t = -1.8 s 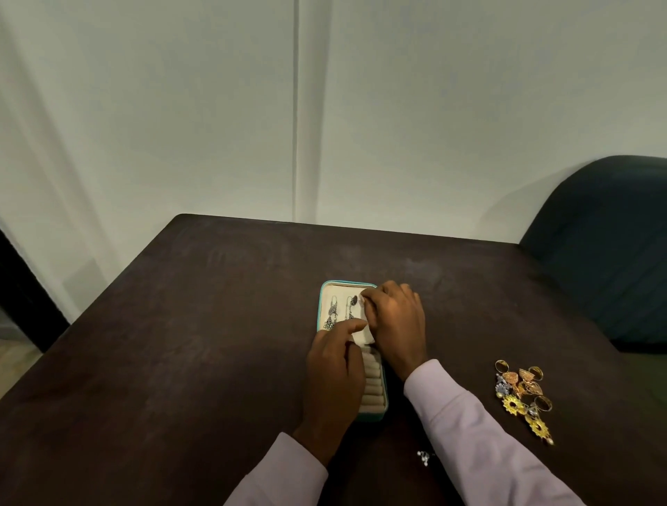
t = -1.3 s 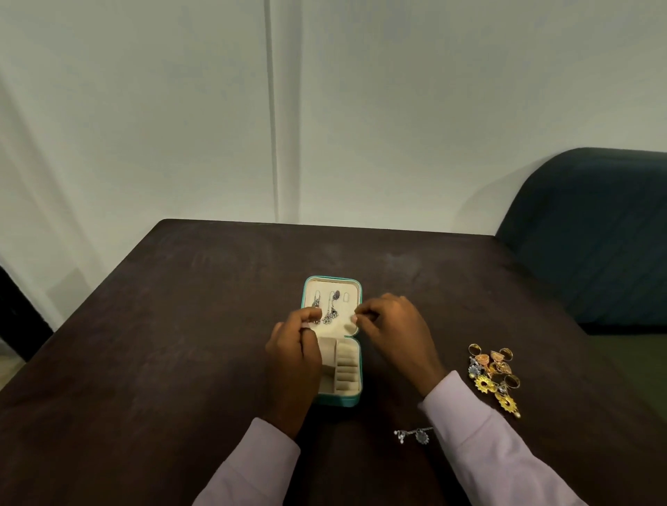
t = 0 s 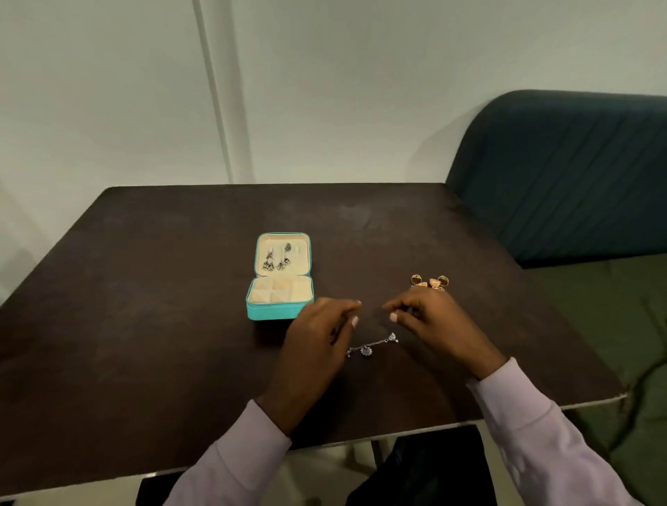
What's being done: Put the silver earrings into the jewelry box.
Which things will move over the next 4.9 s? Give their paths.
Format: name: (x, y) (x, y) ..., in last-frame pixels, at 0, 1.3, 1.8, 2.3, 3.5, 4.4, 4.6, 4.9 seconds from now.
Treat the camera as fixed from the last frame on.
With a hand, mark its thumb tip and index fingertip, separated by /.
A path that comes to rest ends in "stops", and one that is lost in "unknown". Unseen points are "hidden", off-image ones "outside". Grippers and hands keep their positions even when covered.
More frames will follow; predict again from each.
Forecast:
silver dangling earring: (369, 347) (371, 316) (351, 318) (330, 286) (315, 250) (293, 248) stops
left hand: (356, 317)/(359, 297) (370, 310)/(371, 311) (347, 301)/(352, 317) (324, 284)/(329, 293) (272, 226)/(279, 218) (298, 244)/(247, 207) (297, 240)/(248, 207) (293, 240)/(259, 214)
right hand: (391, 313)/(381, 305) (373, 303)/(365, 319) (364, 303)/(339, 304) (333, 291)/(328, 292) (313, 236)/(309, 243) (297, 236)/(301, 240) (297, 243)/(302, 237) (295, 239)/(305, 232)

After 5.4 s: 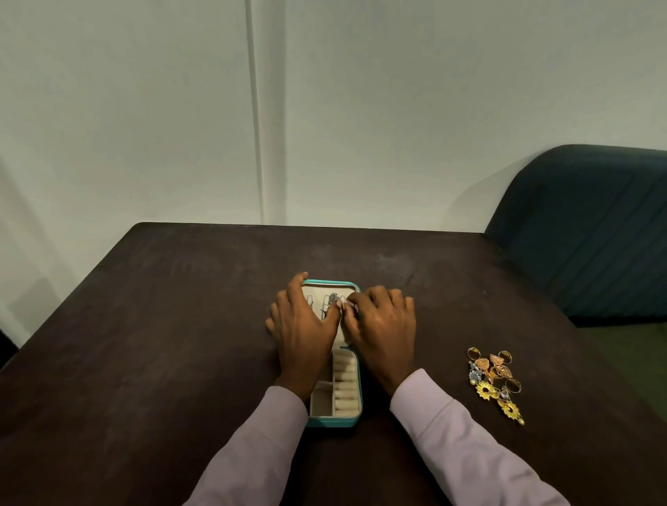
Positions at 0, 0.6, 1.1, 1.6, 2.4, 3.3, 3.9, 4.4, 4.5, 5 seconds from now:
silver dangling earring: (336, 303) (339, 308) (339, 314) (339, 318) (336, 313) (342, 317) stops
left hand: (336, 300)/(302, 272) (340, 300)/(301, 270) (328, 289)/(299, 266) (296, 282)/(310, 293) (297, 285)/(309, 291) (299, 288)/(306, 290) (334, 309)/(294, 267) (340, 310)/(293, 265) (338, 308)/(292, 264) (338, 304)/(293, 267)
right hand: (350, 303)/(357, 300) (349, 317)/(357, 320) (348, 327)/(356, 332) (344, 341)/(349, 343) (335, 320)/(345, 317) (356, 321)/(355, 319) (346, 327)/(354, 322) (350, 322)/(353, 326) (350, 325)/(355, 329) (349, 338)/(356, 335)

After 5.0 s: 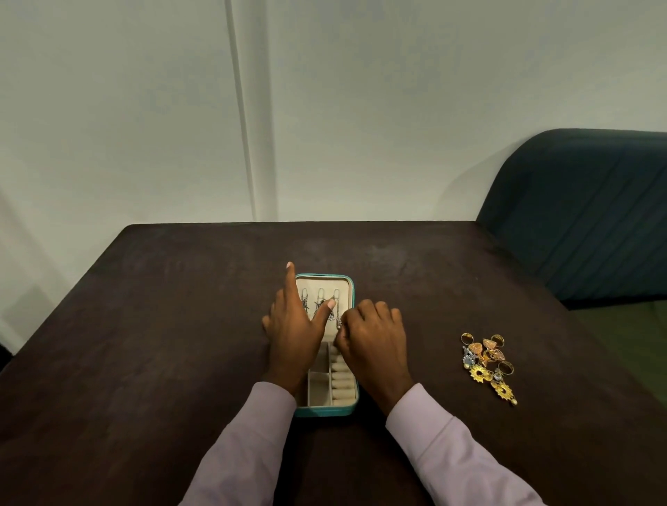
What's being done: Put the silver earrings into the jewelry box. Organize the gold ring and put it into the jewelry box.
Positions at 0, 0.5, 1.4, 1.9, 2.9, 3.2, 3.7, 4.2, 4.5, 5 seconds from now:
gold ring: (507, 367) (507, 367) (507, 367) (507, 367) (507, 367) (507, 367) (507, 367) (507, 367) (507, 368) (516, 381)
left hand: (331, 296)/(285, 261) (301, 284)/(275, 270) (283, 307)/(303, 320) (287, 318)/(293, 319) (282, 325)/(293, 337) (286, 325)/(298, 343) (296, 289)/(285, 282) (467, 308)/(465, 305) (467, 327)/(467, 324) (457, 333)/(466, 349)
right hand: (344, 329)/(351, 325) (339, 335)/(347, 334) (347, 353)/(349, 351) (350, 354)/(350, 343) (359, 346)/(361, 341) (364, 337)/(365, 338) (436, 345)/(433, 334) (516, 361)/(514, 351) (510, 359)/(508, 357) (517, 374)/(511, 374)

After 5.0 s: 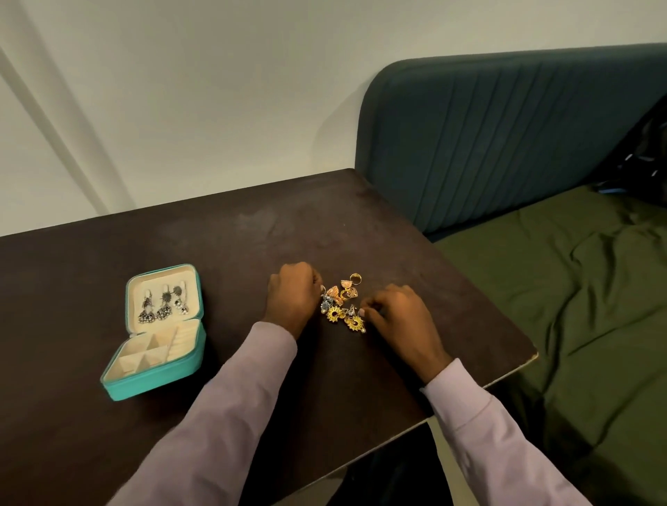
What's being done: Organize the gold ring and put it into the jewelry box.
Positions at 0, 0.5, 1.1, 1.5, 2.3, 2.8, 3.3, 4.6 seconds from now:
gold ring: (321, 289) (292, 366) (297, 365) (297, 365) (297, 365) (297, 364) hidden (298, 366)
gold ring: (364, 311) (312, 358) stops
gold ring: (355, 279) (355, 279) (355, 279) (357, 277) (333, 349) stops
left hand: (313, 281)/(321, 294) (291, 356)/(295, 355) (330, 275)/(331, 279) (343, 279)/(343, 279) (296, 373)/(285, 347) (306, 358)/(297, 337) (336, 311)/(342, 299) (315, 301)/(311, 288)
right hand: (360, 305)/(359, 306) (312, 343)/(306, 339) (368, 275)/(365, 270) (358, 272)/(358, 273) (333, 339)/(331, 337) (338, 331)/(338, 327) (354, 308)/(353, 306) (389, 286)/(384, 287)

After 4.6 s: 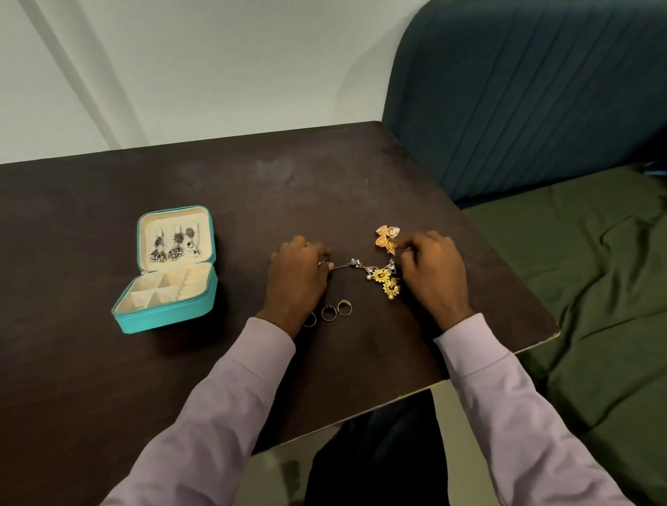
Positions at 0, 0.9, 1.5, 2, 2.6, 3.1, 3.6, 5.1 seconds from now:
gold ring: (310, 319) (310, 319) (310, 319) (310, 319) (310, 319) (308, 317) (307, 318) (198, 304)
gold ring: (328, 313) (328, 313) (328, 313) (328, 313) (328, 313) (328, 313) (325, 314) (211, 305)
gold ring: hidden (386, 242) (351, 276) (352, 288) (365, 296) (363, 302) hidden (360, 307)
left hand: (330, 257)/(327, 243) (331, 258)/(333, 253) (348, 264)/(357, 269) (351, 279)/(357, 295) (329, 274)/(330, 274) (311, 300)/(312, 295) (308, 304)/(312, 298) (198, 307)/(203, 295)
right hand: (410, 248)/(404, 249) (389, 241)/(384, 244) (352, 278)/(347, 271) (356, 293)/(346, 271) (369, 291)/(378, 305) (370, 299)/(379, 306) (329, 310)/(330, 306) (213, 308)/(206, 296)

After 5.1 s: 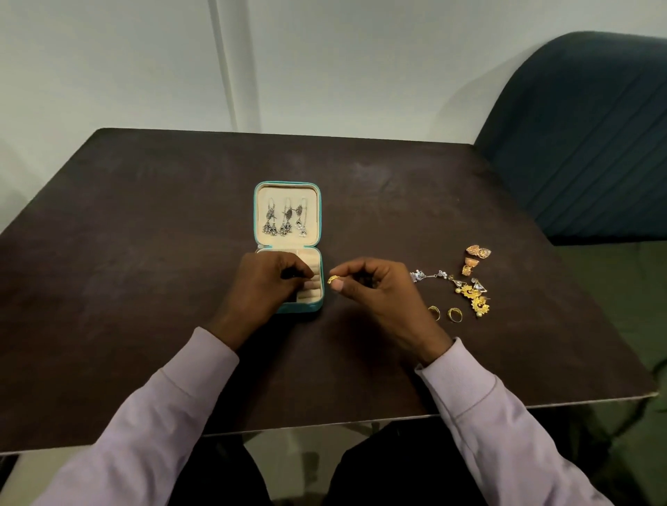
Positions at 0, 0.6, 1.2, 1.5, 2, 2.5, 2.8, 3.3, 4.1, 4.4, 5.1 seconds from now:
gold ring: (311, 278) (310, 284) (306, 284) (302, 286) stops
gold ring: (333, 280) (326, 283) (330, 277) (326, 277) (323, 279) (298, 290) (298, 294) (295, 298) (298, 299) (299, 299) (304, 294)
left hand: (307, 280)/(312, 271) (307, 284)/(311, 276) (302, 288)/(307, 276) (299, 287)/(304, 276) (281, 279)/(288, 267) (286, 294)/(293, 278) (286, 295)/(296, 280) (289, 295)/(295, 280) (291, 294)/(297, 277) (292, 294)/(298, 278) (291, 289)/(294, 273)
right hand: (332, 283)/(330, 271) (323, 285)/(329, 279) (327, 281)/(326, 262) (325, 282)/(322, 264) (321, 286)/(318, 259) (303, 295)/(297, 281) (302, 294)/(302, 290) (306, 300)/(299, 296) (309, 299)/(304, 288) (308, 298)/(302, 287) (322, 294)/(317, 289)

